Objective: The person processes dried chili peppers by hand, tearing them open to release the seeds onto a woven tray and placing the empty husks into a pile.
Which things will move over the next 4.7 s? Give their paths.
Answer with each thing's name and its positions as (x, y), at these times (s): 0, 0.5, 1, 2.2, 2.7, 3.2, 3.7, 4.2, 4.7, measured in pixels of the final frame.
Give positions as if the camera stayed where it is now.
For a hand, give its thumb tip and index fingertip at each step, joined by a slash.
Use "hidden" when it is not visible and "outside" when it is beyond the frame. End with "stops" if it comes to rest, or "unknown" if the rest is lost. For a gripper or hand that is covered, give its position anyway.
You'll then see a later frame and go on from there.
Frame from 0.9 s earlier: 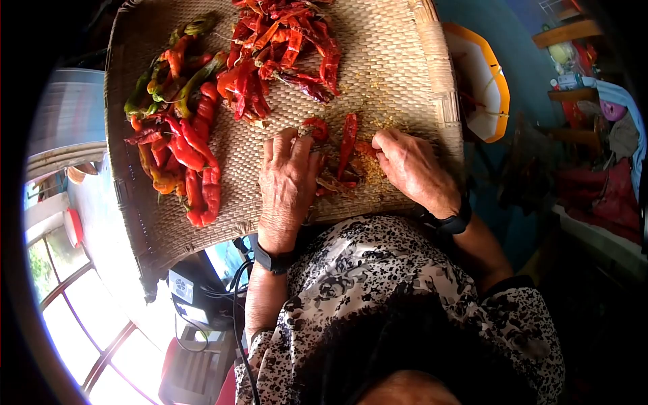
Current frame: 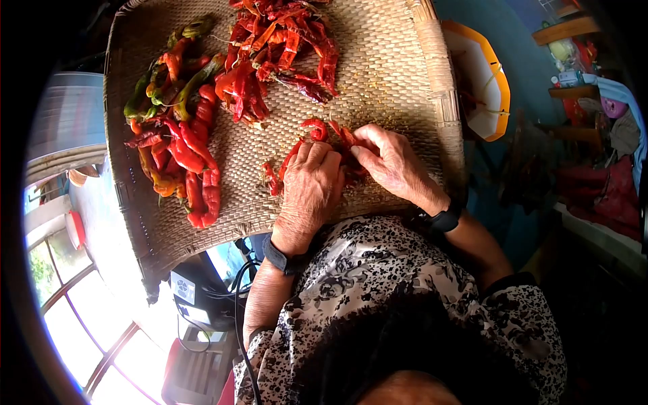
long red dried chili husks: (346, 140) (340, 138) (387, 134) hidden hidden hidden hidden hidden hidden
curled red chili husk: (316, 129) (316, 129) (316, 129) (315, 126) (349, 119) hidden hidden hidden hidden
brownish chili scraps and stems: (349, 177) (349, 177) (349, 177) (349, 177) (349, 177) (349, 177) (345, 176) (406, 130) (497, 97)
left hand: (340, 167)/(337, 159) (342, 167)/(344, 158) (334, 155)/(336, 145) (315, 150)/(309, 138) (320, 155)/(314, 133) (315, 153)/(312, 147) (311, 151)/(308, 146) (316, 152)/(314, 148) (317, 153)/(314, 150)
right hand: (354, 147)/(356, 138) (345, 147)/(348, 143) (388, 124)/(378, 128) (337, 126)/(322, 119) (361, 123)/(367, 123) (490, 83)/(476, 80) (351, 178)/(355, 163) (414, 119)/(410, 119) (506, 93)/(497, 90)

